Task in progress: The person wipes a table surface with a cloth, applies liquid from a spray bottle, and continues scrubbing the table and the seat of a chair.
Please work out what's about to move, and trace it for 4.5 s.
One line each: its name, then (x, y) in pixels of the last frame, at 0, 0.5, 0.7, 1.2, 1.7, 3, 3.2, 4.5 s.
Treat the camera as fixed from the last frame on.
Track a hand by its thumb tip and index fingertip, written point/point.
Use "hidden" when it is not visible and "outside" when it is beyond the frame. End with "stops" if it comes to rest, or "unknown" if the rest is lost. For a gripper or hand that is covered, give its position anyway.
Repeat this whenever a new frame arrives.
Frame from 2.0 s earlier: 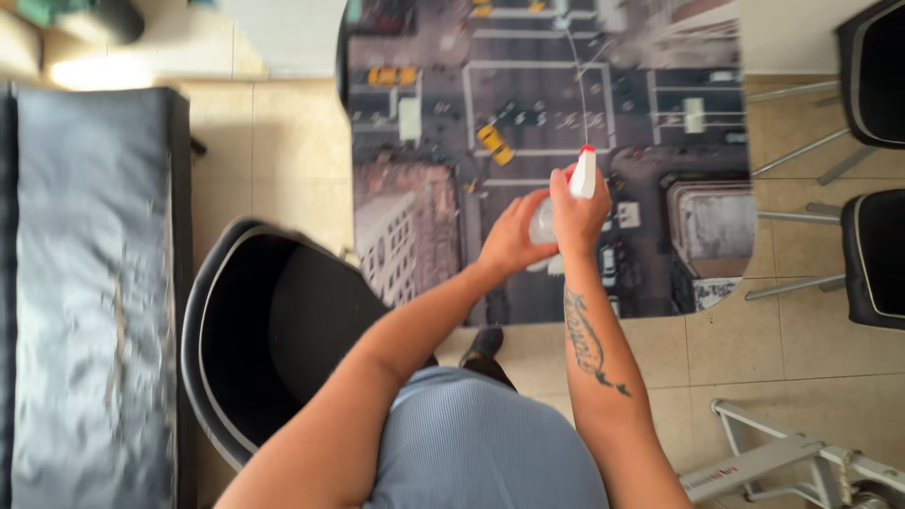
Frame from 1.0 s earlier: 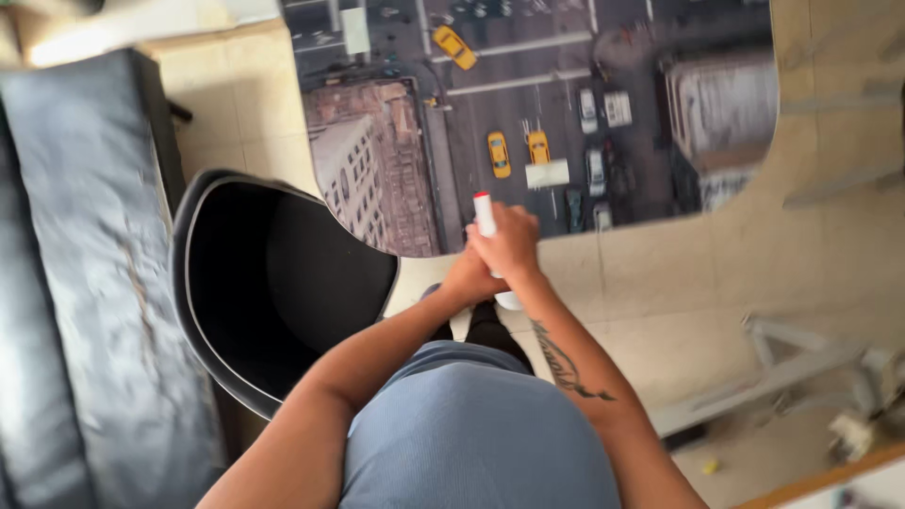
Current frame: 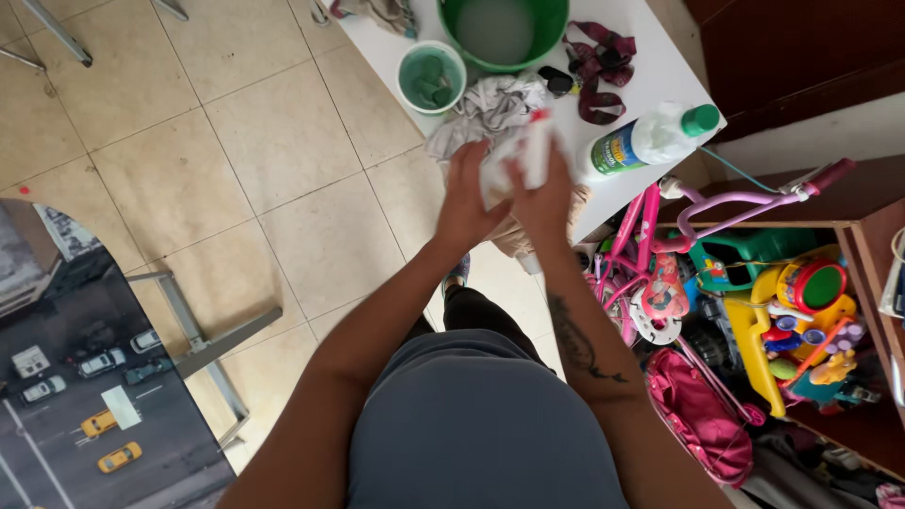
clear spray bottle with red and white trigger: (518, 158) (589, 134) (589, 134) (589, 134) hidden hidden hidden hidden
white cloth: (484, 112) (491, 124) (492, 116) (327, 208) (125, 404) (135, 495) (77, 505) (156, 407)
left hand: (507, 204)/(486, 144) (526, 147)/(524, 121) (521, 142)/(516, 137) (344, 238)/(364, 239) (138, 438)/(141, 427) outside outside (127, 492)/(121, 498)
right hand: (502, 164)/(530, 131) (552, 177)/(587, 167) (530, 173)/(534, 165) (339, 210)/(319, 200) (69, 403)/(65, 399) (160, 498)/outside outside (190, 411)/(158, 416)

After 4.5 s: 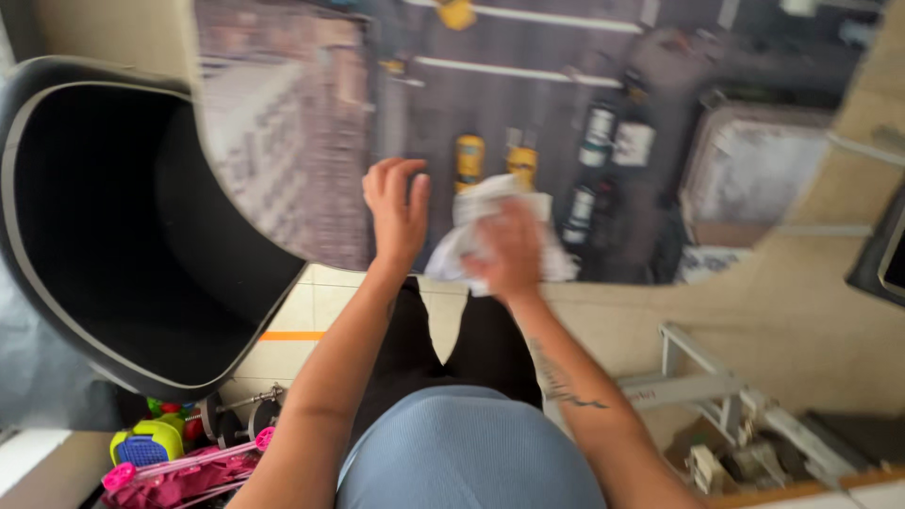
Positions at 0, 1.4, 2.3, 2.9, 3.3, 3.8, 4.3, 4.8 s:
white cloth: (495, 238) outside outside outside outside outside outside outside
left hand: (421, 179)/(416, 165) (604, 26)/outside outside outside outside outside outside outside
right hand: (467, 255)/(482, 221) outside outside outside outside outside outside outside

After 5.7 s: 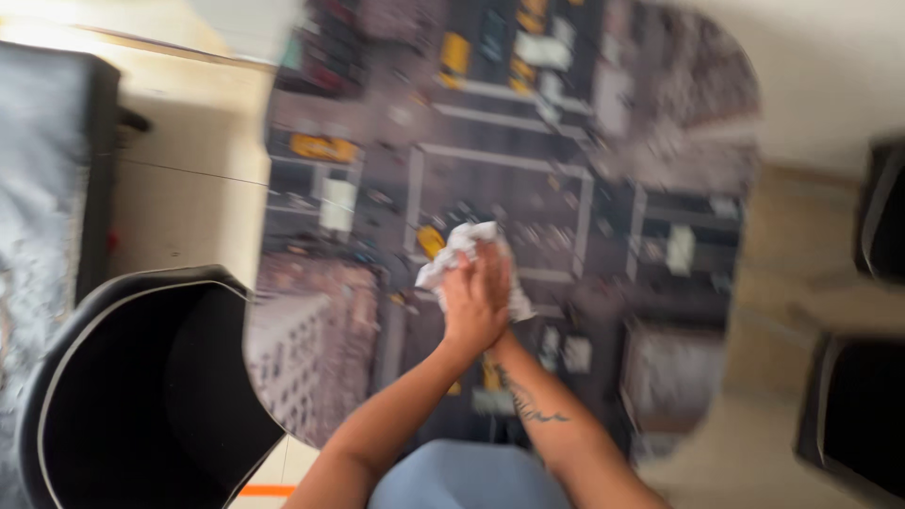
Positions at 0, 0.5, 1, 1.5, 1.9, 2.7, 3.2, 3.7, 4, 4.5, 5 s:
white cloth: (471, 269) (557, 205) (621, 330) (669, 361) (398, 311) (492, 500) outside outside outside stops
left hand: (502, 302)/(479, 259) (567, 238)/(539, 211) (634, 370)/(616, 325) (681, 398)/(671, 343) (439, 332)/(392, 308) outside/(478, 479) outside outside outside outside outside
right hand: (463, 273)/(469, 243) (536, 214)/(558, 189) (579, 348)/(598, 321) (617, 353)/(647, 332) (389, 311)/(395, 282) (480, 503)/(497, 495) outside outside outside outside outside

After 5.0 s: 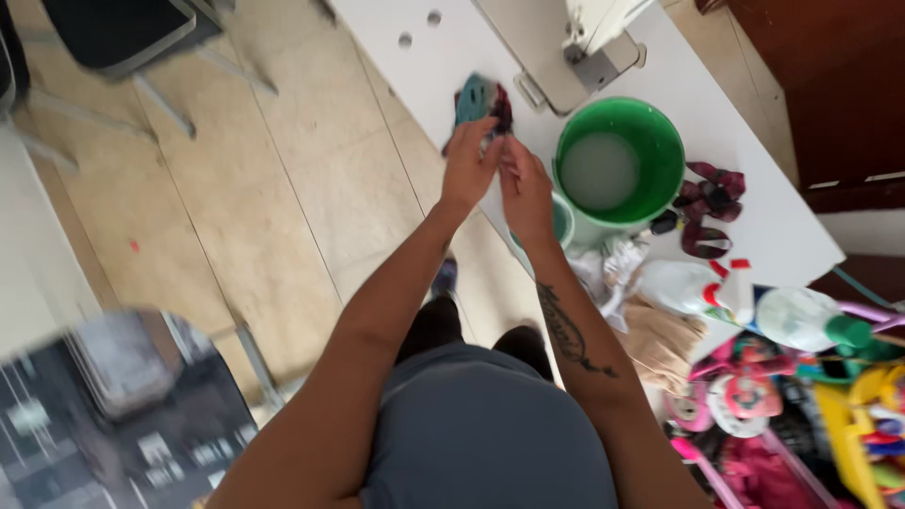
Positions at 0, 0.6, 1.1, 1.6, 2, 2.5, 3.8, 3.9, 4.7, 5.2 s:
teal, red and grey patterned rag: (481, 109) (595, 96) (609, 161) (582, 163) (651, 136) (591, 162) (632, 158) (616, 156) (622, 169) (609, 185)
left hand: (503, 147)/(494, 121) (577, 136)/(577, 117) (636, 133)/(631, 125) (590, 130)/(610, 110) (630, 132)/(643, 103) (599, 134)/(629, 111) (627, 163)/(650, 137) (617, 156)/(638, 125) (610, 184)/(638, 149) (629, 165)/(639, 158)
right hand: (507, 167)/(512, 142) (598, 136)/(623, 108) (613, 156)/(633, 130) (587, 164)/(594, 149) (701, 124)/(707, 88) (613, 164)/(613, 136) (595, 167)/(630, 147) (605, 164)/(627, 152) (618, 170)/(650, 155) (633, 164)/(619, 145)

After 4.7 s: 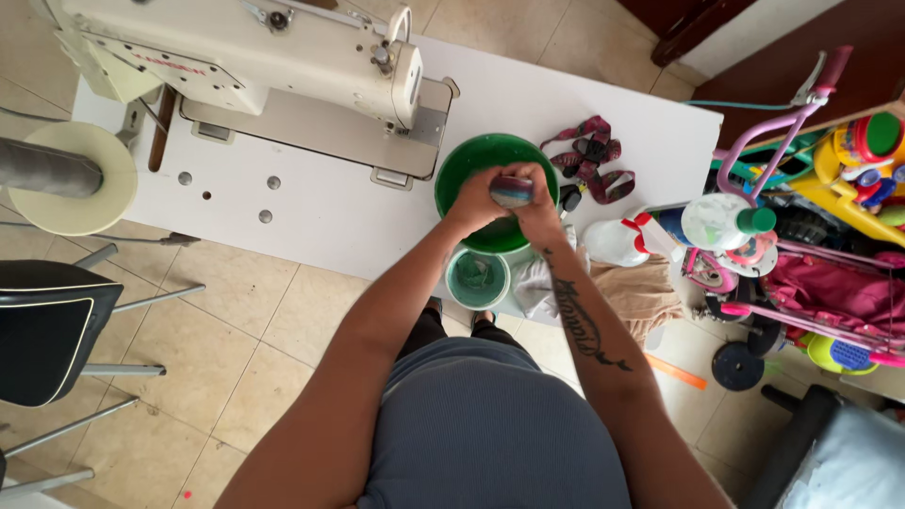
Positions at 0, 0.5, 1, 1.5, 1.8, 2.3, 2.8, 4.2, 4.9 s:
teal, red and grey patterned rag: (511, 191) (509, 219) (503, 198) (492, 190) (501, 187) (522, 214) hidden (502, 192) (510, 180)
left hand: (509, 212)/(510, 170) (511, 200)/(514, 190) (494, 191)/(499, 181) (482, 203)/(482, 199) (490, 210)/(499, 180) (514, 186)/(519, 179) (503, 186)/(498, 183) (494, 207)/(494, 173) (514, 168)/(508, 161)
right hand: (507, 202)/(521, 179) (512, 203)/(492, 187) (487, 218)/(489, 204) (498, 203)/(500, 180) (504, 199)/(510, 180) (498, 218)/(518, 212) (489, 217)/(499, 201) (506, 209)/(516, 178) (495, 203)/(518, 180)

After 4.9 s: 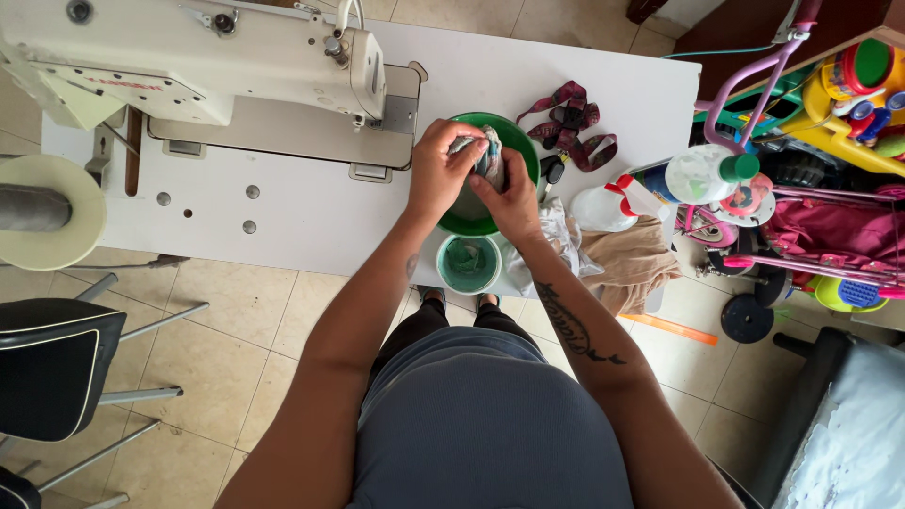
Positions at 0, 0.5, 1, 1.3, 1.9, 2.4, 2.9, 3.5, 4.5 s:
teal, red and grey patterned rag: (484, 156) (450, 150) (363, 168) (317, 182) (373, 490) outside outside outside outside
left hand: (485, 142)/(479, 136) (443, 125)/(440, 118) (301, 135)/(293, 120) (304, 233)/(252, 201) outside outside outside outside (644, 492)/(663, 496)
right hand: (473, 181)/(493, 154) (457, 171)/(467, 130) (375, 197)/(372, 185) (333, 198)/(315, 192) (378, 464)/(356, 457) outside outside outside outside

